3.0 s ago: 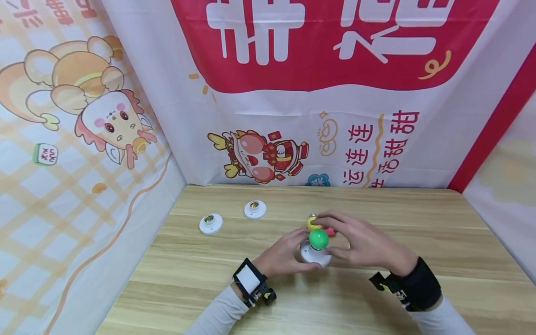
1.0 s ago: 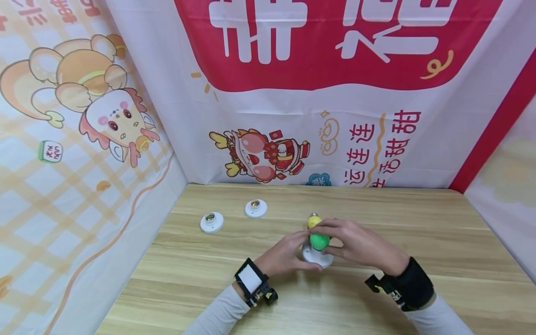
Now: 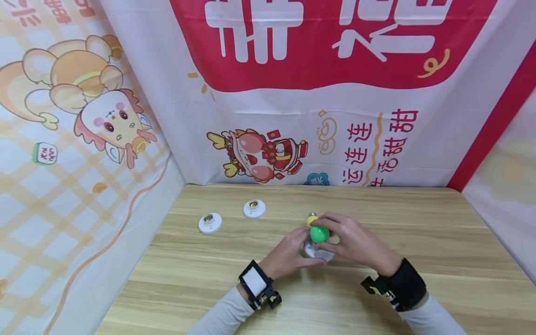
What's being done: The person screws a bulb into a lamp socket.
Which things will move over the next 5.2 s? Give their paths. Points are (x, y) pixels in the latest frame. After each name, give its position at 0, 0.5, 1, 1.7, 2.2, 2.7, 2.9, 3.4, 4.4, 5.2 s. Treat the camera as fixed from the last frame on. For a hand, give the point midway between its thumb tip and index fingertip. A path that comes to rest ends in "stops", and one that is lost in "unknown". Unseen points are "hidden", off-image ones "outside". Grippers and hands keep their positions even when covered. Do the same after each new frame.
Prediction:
green bulb: (319, 234) (323, 235) (329, 240) stops
white lamp socket: (319, 251) (321, 251) (326, 254) (329, 252) stops
left hand: (320, 243) (318, 245) (323, 249) (325, 248) (324, 248) (318, 249) (311, 243) (279, 219) (259, 207) (259, 209)
right hand: (309, 236) (313, 238) (323, 240) (325, 239) (326, 239) (330, 233) (331, 227) (328, 219) (326, 224) (325, 226)

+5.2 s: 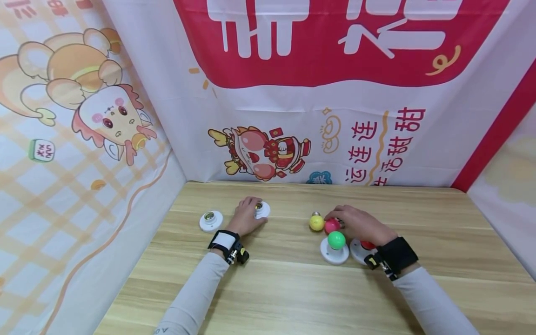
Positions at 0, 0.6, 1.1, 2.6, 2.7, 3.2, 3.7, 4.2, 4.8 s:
pink bulb: (332, 226) (333, 225) (333, 223) (335, 213) (335, 213) (330, 212) (325, 212) (318, 214) (315, 218)
white lamp socket: (260, 209) (260, 211) (261, 213) (272, 222) (275, 223) (284, 228) (294, 235) (304, 236) (309, 238)
left hand: (261, 209) (259, 210) (260, 212) (271, 222) (273, 223) (284, 227) (295, 235) (304, 237) (310, 236)
right hand: (328, 227) (327, 227) (326, 224) (329, 214) (329, 214) (324, 213) (318, 214) (312, 217) (309, 221)

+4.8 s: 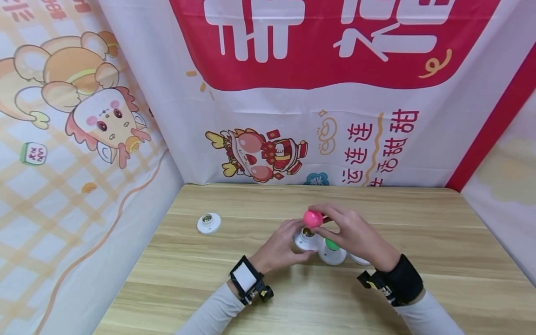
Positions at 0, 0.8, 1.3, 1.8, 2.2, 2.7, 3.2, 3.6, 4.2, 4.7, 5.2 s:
pink bulb: (313, 219) (311, 227) (313, 228) (313, 229) (314, 230) stops
right hand: (307, 222) (306, 228) (308, 230) (309, 227) (309, 231) stops

